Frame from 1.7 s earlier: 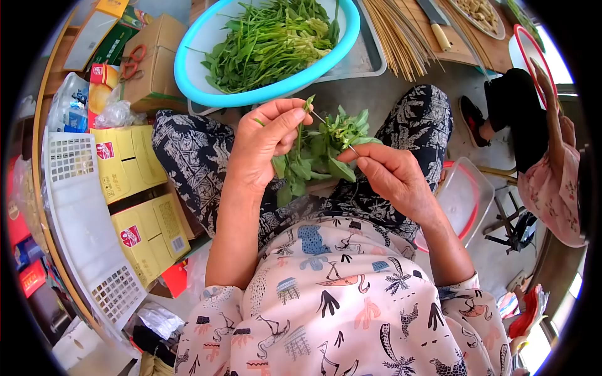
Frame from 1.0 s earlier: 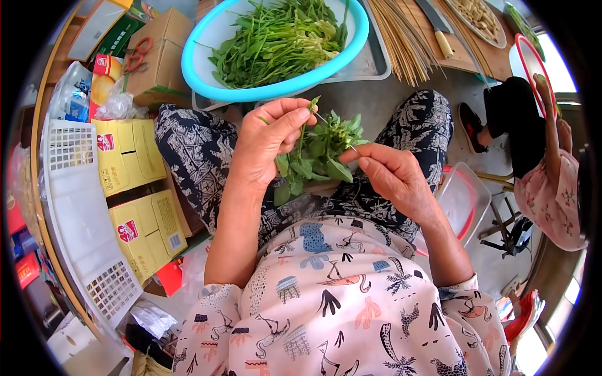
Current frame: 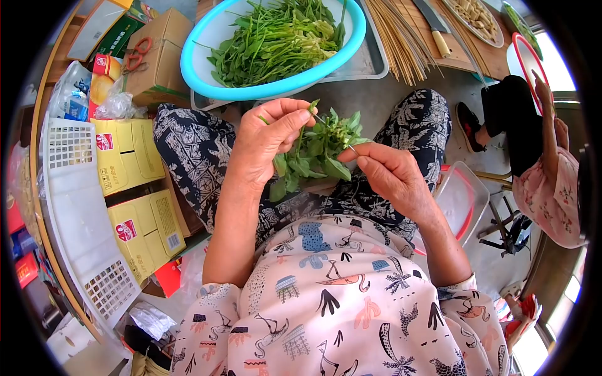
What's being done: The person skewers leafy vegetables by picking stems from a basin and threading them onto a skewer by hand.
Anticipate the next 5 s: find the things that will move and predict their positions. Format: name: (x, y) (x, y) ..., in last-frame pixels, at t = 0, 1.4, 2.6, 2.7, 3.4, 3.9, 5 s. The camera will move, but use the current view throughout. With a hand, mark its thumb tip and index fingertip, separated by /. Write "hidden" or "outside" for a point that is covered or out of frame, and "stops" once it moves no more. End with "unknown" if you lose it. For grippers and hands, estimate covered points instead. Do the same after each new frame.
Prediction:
thin metal skewer with leafy greens: (333, 137) (335, 145) (340, 102) (338, 100) (334, 91) (306, 141) (304, 143)
leafy green sprigs: (298, 150) (300, 156) (316, 91) (317, 90) (309, 152) (276, 150) (263, 159)
left hand: (306, 114)/(311, 109) (307, 115)/(311, 113) (332, 138)/(321, 106) (332, 136)/(321, 104) (311, 128)/(314, 121) (273, 109)/(280, 103) (269, 116)/(280, 110)
right hand: (361, 160)/(348, 162) (365, 166)/(350, 167) (321, 142)/(319, 132) (320, 136)/(319, 130) (346, 118)/(334, 118) (335, 161)/(318, 157) (332, 164)/(316, 160)

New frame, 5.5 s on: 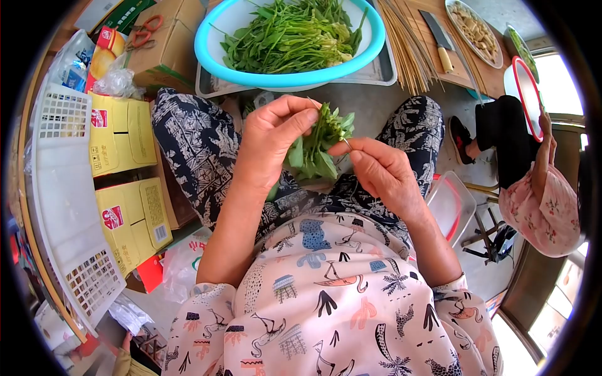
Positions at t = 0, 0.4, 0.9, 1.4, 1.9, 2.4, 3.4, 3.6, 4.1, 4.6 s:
thin metal skewer with leafy greens: (327, 136) (329, 139) (320, 145) (314, 147) (333, 124) (360, 112) stops
handful of leafy green stems: hidden hidden hidden hidden hidden hidden (240, 4) outside (220, 1) (236, 30)
left hand: (312, 114)/(317, 107) (329, 121)/(342, 107) (323, 128)/(330, 129) (323, 136)/(329, 136) (313, 123)/(319, 107) (267, 20)/(271, 19) outside outside outside outside
right hand: (356, 155)/(337, 154) (365, 151)/(345, 162) (363, 157)/(348, 167) (344, 145)/(334, 160) (352, 141)/(340, 147) (375, 121)/(365, 123) stops

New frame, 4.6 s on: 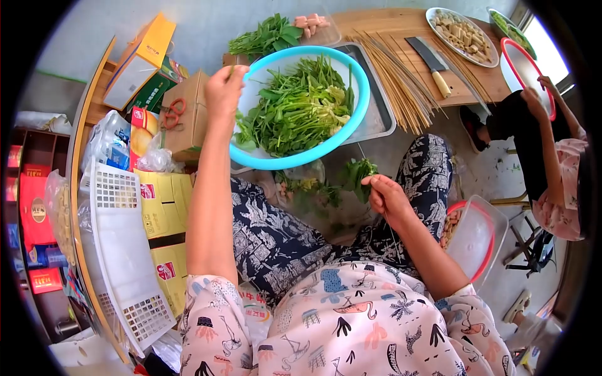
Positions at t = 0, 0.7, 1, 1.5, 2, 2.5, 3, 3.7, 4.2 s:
thin metal skewer with leafy greens: (360, 172) (363, 169) (361, 172) (362, 175) (361, 175) (361, 175) (359, 178) (341, 194) (313, 218)
handful of leafy green stems: (241, 124) (267, 111) (244, 114) (221, 121) (235, 120) (241, 118) (232, 118) (264, 194) (273, 221)
left hand: (243, 66)/(245, 69) (281, 80)/(278, 82) (239, 76)/(241, 74) (183, 84)/(192, 81) (285, 92)/(279, 84) (270, 81)/(269, 77) (207, 84)/(210, 81) (244, 152)/(251, 142) (267, 180)/(275, 171)

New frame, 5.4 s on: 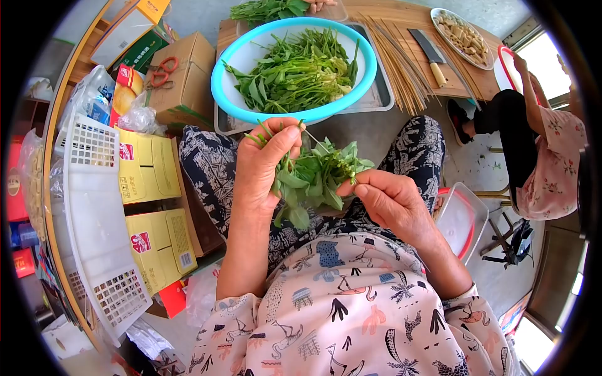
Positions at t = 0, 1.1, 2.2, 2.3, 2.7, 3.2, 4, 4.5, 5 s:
left hand: (295, 131)/(299, 126) (323, 146)/(324, 143) (303, 134)/(308, 134) (306, 135)/(310, 137) (323, 147)/(326, 144) (296, 133)/(302, 134) (283, 128)/(285, 126) (296, 132)/(299, 129) (298, 135)/(300, 131)

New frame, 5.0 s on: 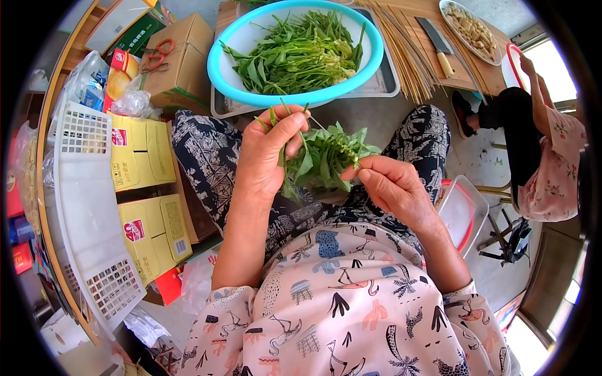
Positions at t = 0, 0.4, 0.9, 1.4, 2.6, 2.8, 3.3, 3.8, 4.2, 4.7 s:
thin metal skewer with leafy greens: (337, 152) (337, 153) (338, 155) (337, 158) (352, 137) (351, 136) (332, 151) (331, 152) (328, 152) (325, 159)
handful of leafy green stems: (293, 160) (292, 161) (290, 163) (288, 166) (263, 149) (281, 152) (290, 156) (288, 156) (285, 158) (281, 161)

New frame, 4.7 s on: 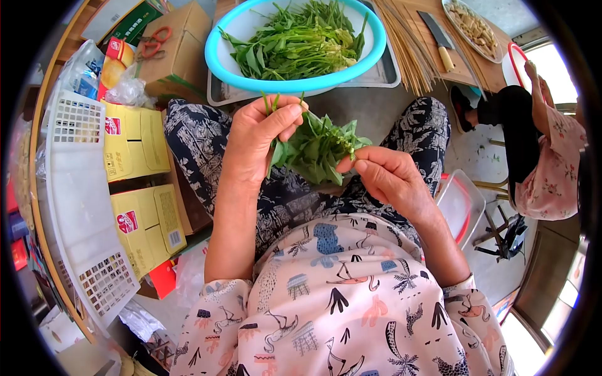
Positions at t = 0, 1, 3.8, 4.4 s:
handful of leafy green stems: (281, 147) (283, 121) (286, 127) (295, 134)
left hand: (296, 109)/(302, 106) (276, 100)/(288, 99) (284, 108)/(289, 107) (299, 114)/(310, 111)
right hand: (359, 164)/(345, 173) (364, 147)/(347, 156) (347, 162)/(333, 171) (345, 149)/(330, 160)

